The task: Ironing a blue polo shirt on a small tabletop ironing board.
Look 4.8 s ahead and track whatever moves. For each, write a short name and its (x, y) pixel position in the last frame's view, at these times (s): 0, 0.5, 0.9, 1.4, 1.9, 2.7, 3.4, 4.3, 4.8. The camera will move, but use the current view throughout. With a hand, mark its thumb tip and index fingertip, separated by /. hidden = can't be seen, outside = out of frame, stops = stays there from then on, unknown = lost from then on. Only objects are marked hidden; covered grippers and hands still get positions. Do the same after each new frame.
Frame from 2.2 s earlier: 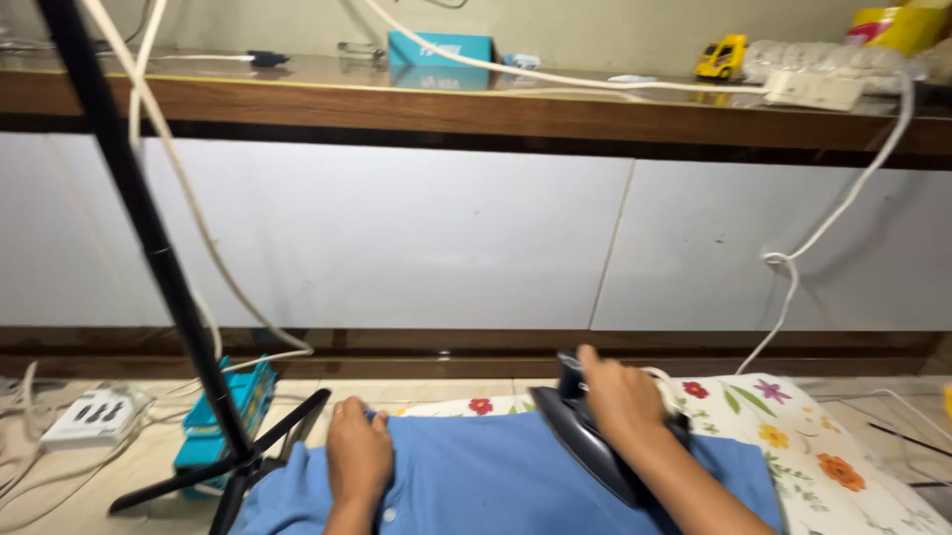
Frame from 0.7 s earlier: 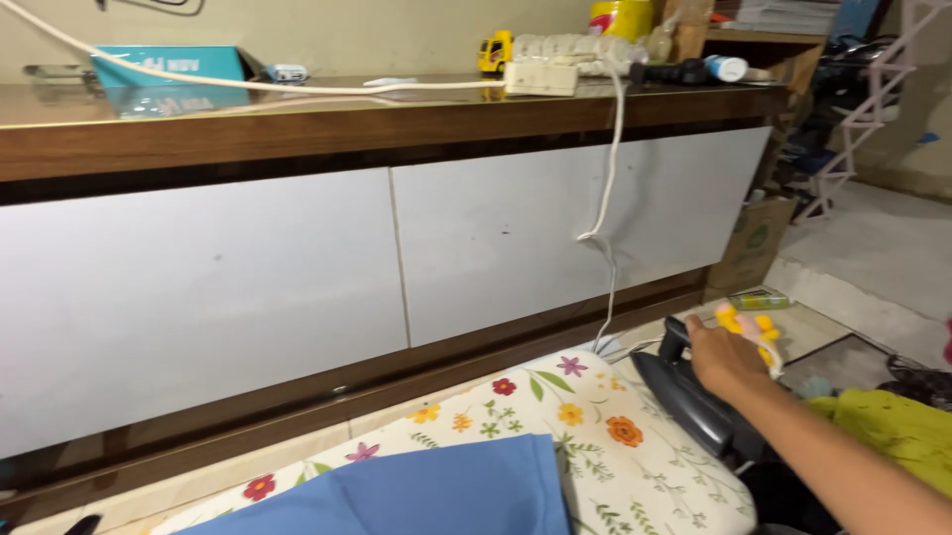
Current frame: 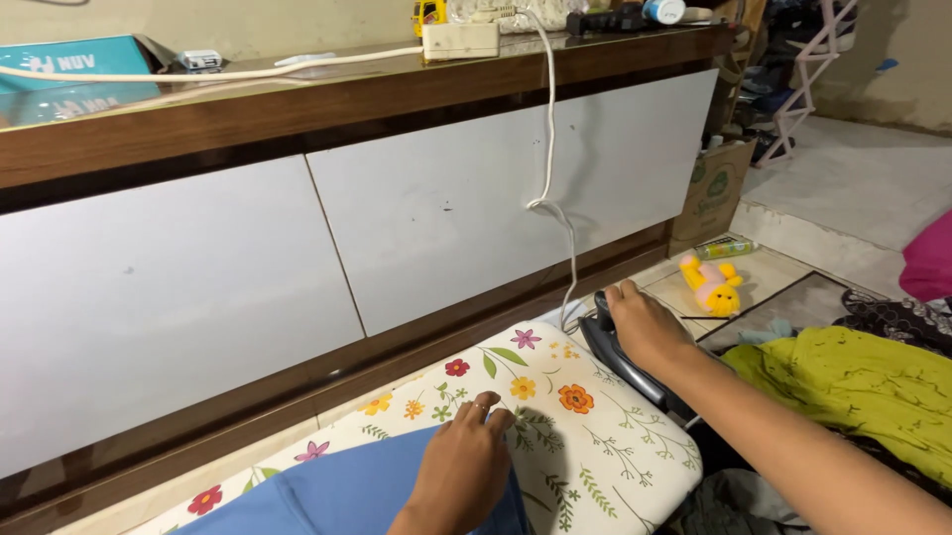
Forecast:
black clothes iron: (628, 361) (644, 357) (639, 361) (656, 316) stops
blue polo shirt: (364, 498) (364, 498) (364, 498) outside (315, 534) (516, 449) (512, 466) outside outside
left hand: (495, 447)/(504, 420) (264, 508)/(267, 483) (351, 472)/(353, 450) outside/(218, 522) outside/(101, 531) outside (217, 523)/(235, 534) outside outside
right hand: (620, 315)/(617, 300) (637, 303)/(628, 290) (636, 314)/(626, 290) (262, 510)/(255, 474) (413, 354)/(416, 346) (367, 443)/(359, 434) outside/(319, 502) (448, 430)/(456, 426) (332, 444)/(346, 436)

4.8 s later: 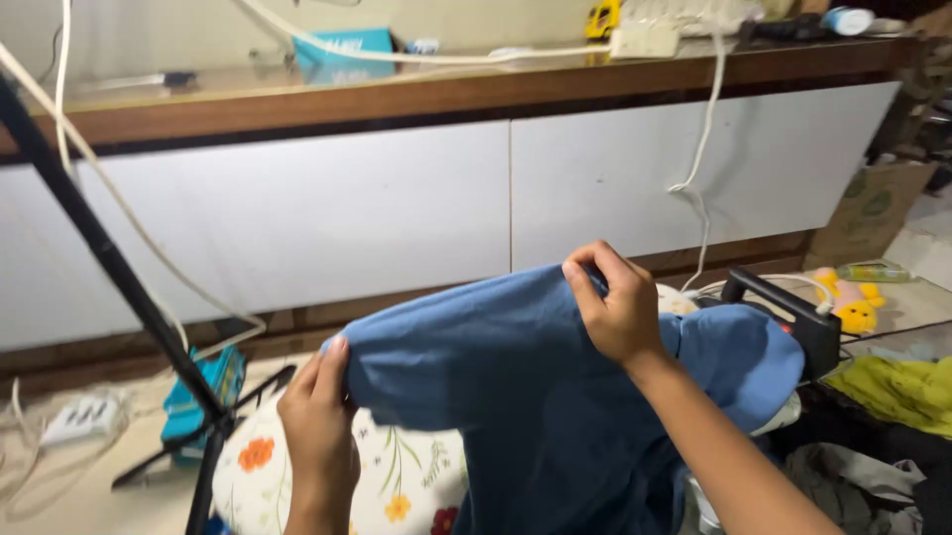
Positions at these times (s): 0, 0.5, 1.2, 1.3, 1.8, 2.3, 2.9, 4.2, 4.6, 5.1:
black clothes iron: (785, 320) (785, 320) (785, 320) (785, 320) (785, 320) (785, 320) (785, 320) (757, 244) (597, 233) (441, 316)
blue polo shirt: (565, 394) (572, 364) (568, 348) (570, 349) (569, 350) (580, 353) (560, 358) stops
left hand: (333, 328)/(355, 324) (365, 327)/(367, 336) (398, 378)/(395, 359) (405, 380)/(403, 362) (395, 388)/(367, 411) (395, 389)/(371, 395) (424, 355)/(401, 322) (625, 344)/(620, 312) (411, 360)/(398, 336) (388, 381)/(368, 387)
right hand: (563, 253)/(567, 254) (495, 289)/(499, 289) (421, 340)/(398, 333) (421, 341)/(399, 335) (408, 358)/(399, 329) (460, 417)/(464, 408) (477, 323)/(487, 293) (751, 216)/(741, 197) (600, 210)/(584, 192) (432, 299)/(424, 294)

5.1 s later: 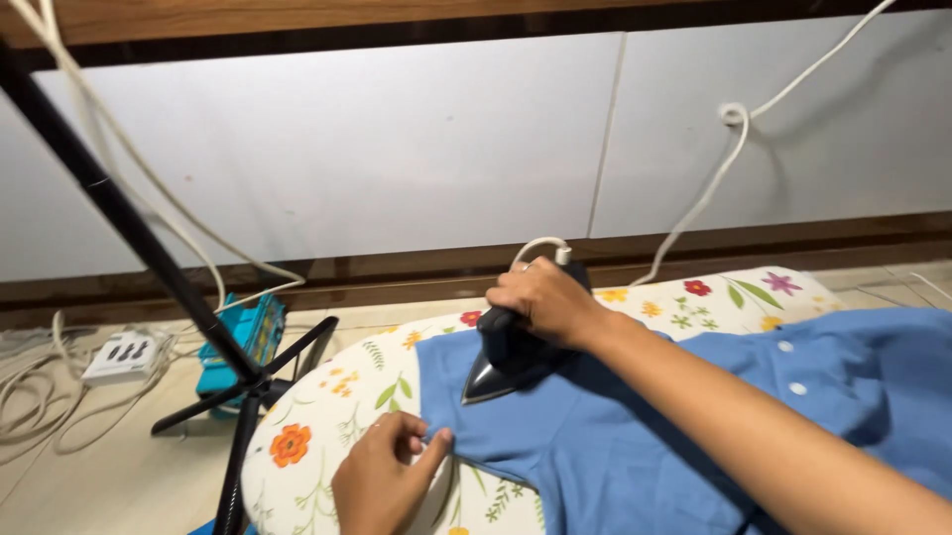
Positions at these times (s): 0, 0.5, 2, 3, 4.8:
black clothes iron: (521, 345) (492, 379) (574, 324) (480, 348) (505, 413)
left hand: (448, 433)/(421, 436) (427, 435)/(413, 448) (439, 347)/(413, 366) (424, 329)/(414, 345) unknown
right hand: (511, 321)/(502, 316) (502, 353)/(478, 341) (559, 307)/(544, 298) (481, 322)/(466, 314) (499, 385)/(490, 383)

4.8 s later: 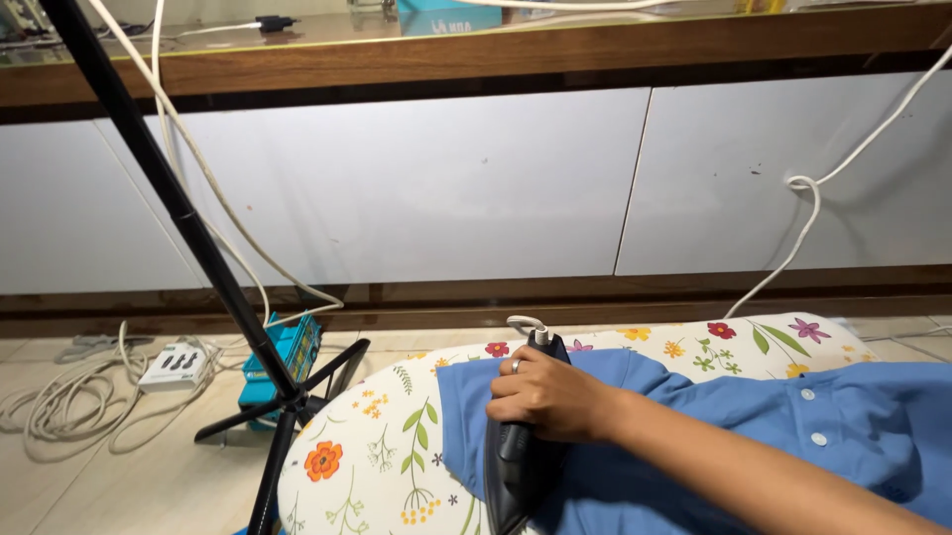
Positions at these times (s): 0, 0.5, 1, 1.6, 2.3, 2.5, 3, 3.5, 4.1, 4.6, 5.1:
black clothes iron: (524, 443) (512, 428) (517, 366) (593, 361) (506, 379) (496, 360) (567, 352) (572, 358) (800, 338) outside (949, 364)
right hand: (520, 414)/(511, 413) (506, 397)/(489, 390) (515, 334)/(497, 329) (591, 325)/(564, 316) (475, 342)/(466, 332) (474, 315)/(466, 303) (551, 318)/(530, 297) (564, 328)/(547, 314) (807, 286)/(800, 275) outside outside

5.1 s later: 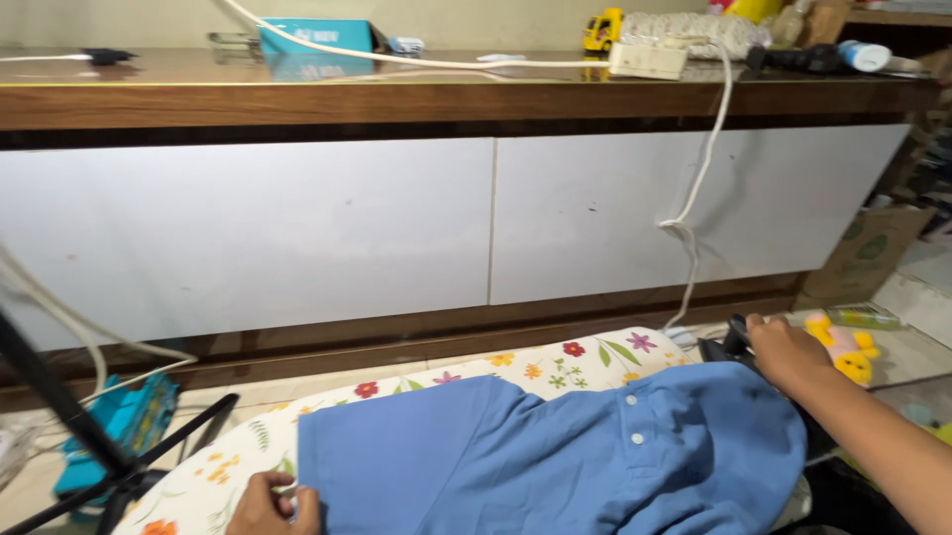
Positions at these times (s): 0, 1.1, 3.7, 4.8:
black clothes iron: (751, 357) (765, 404) stops
blue polo shirt: (558, 458) (508, 453) (477, 489) (505, 501)
left hand: (299, 490)/(285, 484) (333, 331)/(325, 347) unknown

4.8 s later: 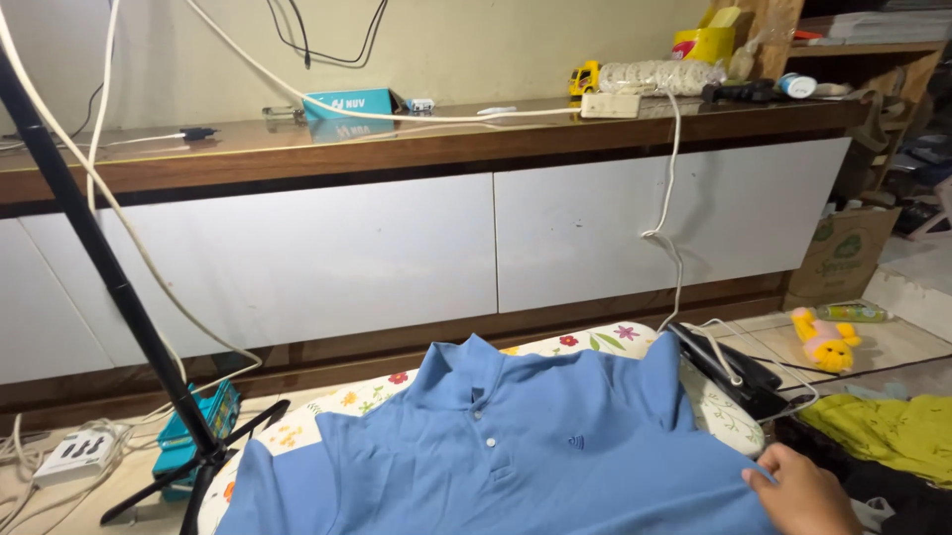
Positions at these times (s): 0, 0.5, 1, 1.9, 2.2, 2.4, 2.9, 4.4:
black clothes iron: (726, 372) (726, 372) (726, 372) (726, 372) (726, 372) (707, 364) (706, 334) (535, 386)
blue polo shirt: (498, 461) (471, 430) (492, 410) (487, 410) (504, 402) stops
right hand: (740, 469)/(761, 465) (571, 380)/(564, 373) (546, 347)/(538, 341) (511, 353)/(508, 339) (663, 324)/(663, 324) (663, 329)/(665, 327) (690, 294)/(705, 278) (516, 336)/(519, 325)

